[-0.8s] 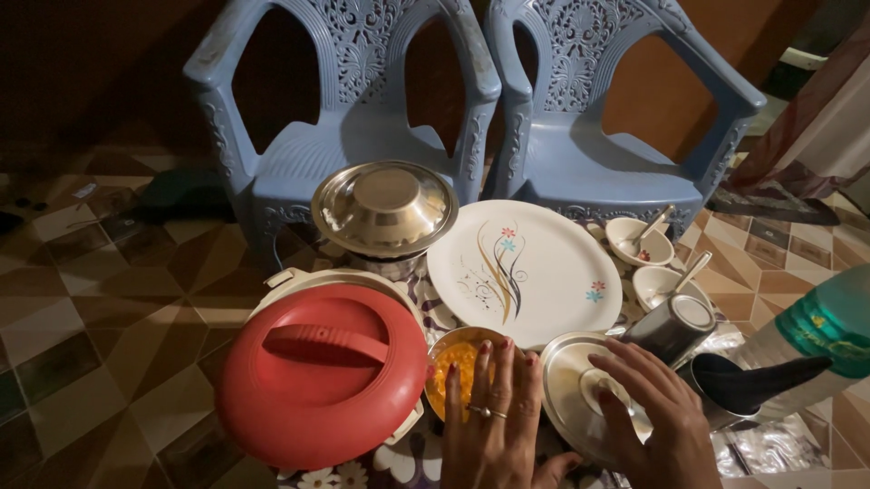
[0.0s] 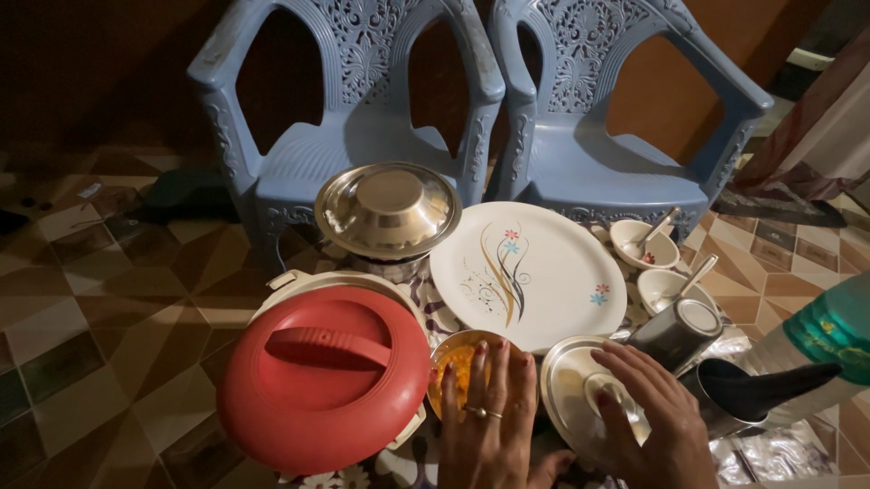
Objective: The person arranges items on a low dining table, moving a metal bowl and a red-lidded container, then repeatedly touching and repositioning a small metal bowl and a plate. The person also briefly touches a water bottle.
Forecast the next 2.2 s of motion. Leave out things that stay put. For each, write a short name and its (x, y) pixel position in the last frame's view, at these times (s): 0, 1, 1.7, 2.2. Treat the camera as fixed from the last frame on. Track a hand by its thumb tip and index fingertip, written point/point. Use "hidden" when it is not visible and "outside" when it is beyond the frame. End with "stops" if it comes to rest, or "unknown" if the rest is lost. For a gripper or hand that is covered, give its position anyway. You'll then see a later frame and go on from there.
left hand: (569, 460)/(520, 357) (568, 458)/(521, 372) (617, 487)/(528, 361) outside/(518, 353)
right hand: (599, 392)/(599, 354) (628, 410)/(629, 372) (647, 431)/(669, 374) (662, 432)/(680, 375)

